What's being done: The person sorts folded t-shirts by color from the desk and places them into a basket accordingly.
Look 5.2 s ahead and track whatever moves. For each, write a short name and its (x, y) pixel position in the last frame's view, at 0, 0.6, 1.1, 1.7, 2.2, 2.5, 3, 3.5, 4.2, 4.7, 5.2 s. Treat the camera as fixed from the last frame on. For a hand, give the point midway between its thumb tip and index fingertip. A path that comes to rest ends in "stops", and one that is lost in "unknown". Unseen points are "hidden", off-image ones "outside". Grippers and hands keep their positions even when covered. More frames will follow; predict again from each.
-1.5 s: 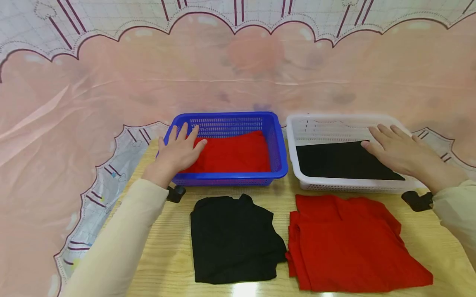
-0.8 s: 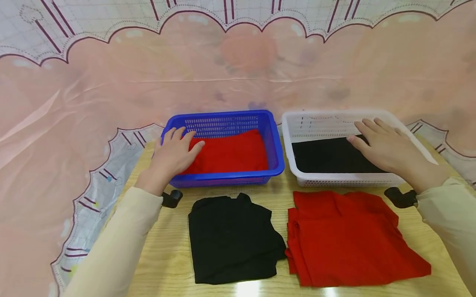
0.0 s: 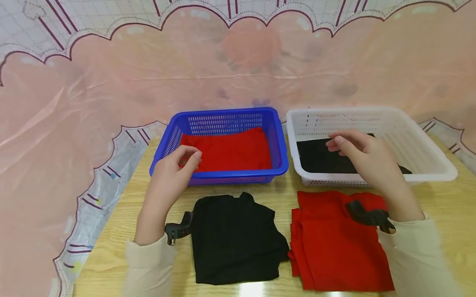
folded black t-shirt: (236, 238) (236, 238) (236, 238) (236, 238) (236, 238) (236, 236) (237, 233) (237, 233) (237, 236) (237, 235) (236, 229)
left hand: (195, 154) (186, 160) (189, 187) (201, 191) (204, 191) (207, 191) (207, 191) (208, 192) (211, 201) (204, 203) (202, 199)
right hand: (327, 139) (304, 156) (281, 173) (261, 199) (255, 210) (249, 210) (251, 210) (249, 211) (250, 222) (245, 216) (244, 208)

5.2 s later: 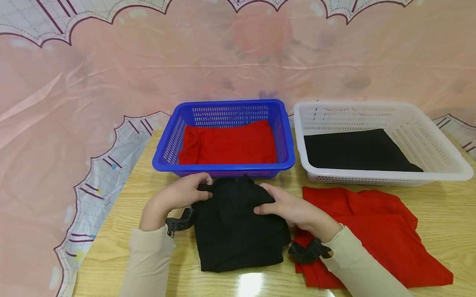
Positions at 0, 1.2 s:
folded black t-shirt: (239, 223) (251, 176)
left hand: (205, 192) (194, 144)
right hand: (248, 203) (276, 166)

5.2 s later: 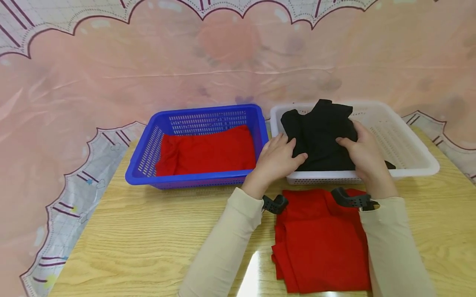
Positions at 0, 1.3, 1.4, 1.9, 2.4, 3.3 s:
folded black t-shirt: (321, 139) (321, 146) stops
left hand: (295, 147) (297, 151) (297, 152) (296, 158) (298, 157) (273, 178)
right hand: (334, 125) (336, 126) (336, 126) (336, 127) (334, 123) (356, 155)

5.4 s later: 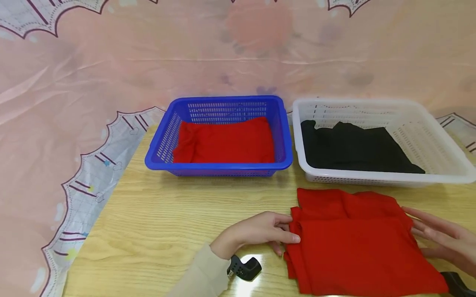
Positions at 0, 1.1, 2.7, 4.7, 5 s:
folded red t-shirt: (356, 242) (330, 239) (319, 239) stops
left hand: (293, 229) (275, 213) (277, 211) (281, 208) (282, 209)
right hand: (399, 215) (359, 222) (352, 226) unknown

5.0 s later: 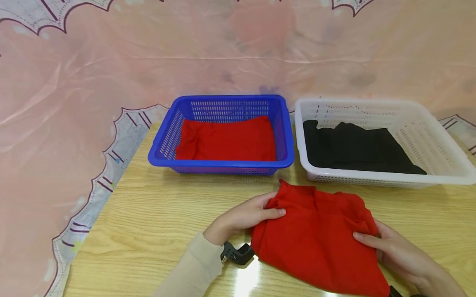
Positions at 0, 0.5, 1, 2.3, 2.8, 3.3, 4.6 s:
folded red t-shirt: (321, 237) (321, 237) (320, 237) (325, 234) (321, 223) (318, 192) (262, 126)
left hand: (283, 206) (281, 206) (279, 205) (273, 201) (268, 186) (267, 155) (199, 103)

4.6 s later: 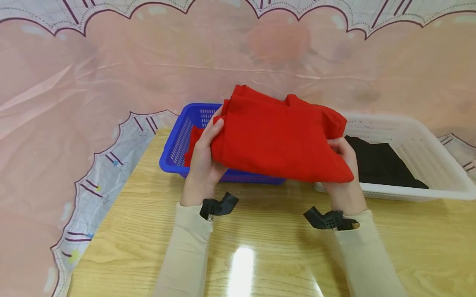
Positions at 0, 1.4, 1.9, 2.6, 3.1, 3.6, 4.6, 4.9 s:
folded red t-shirt: (280, 137) (248, 137) (247, 138) (245, 141) (242, 140) stops
left hand: (219, 112) (208, 124) (211, 124) (203, 129) (192, 130) (200, 128) (204, 128) (205, 128)
right hand: (324, 139) (279, 126) (280, 123) (271, 133) (275, 131) (274, 130) (269, 134) (269, 135)

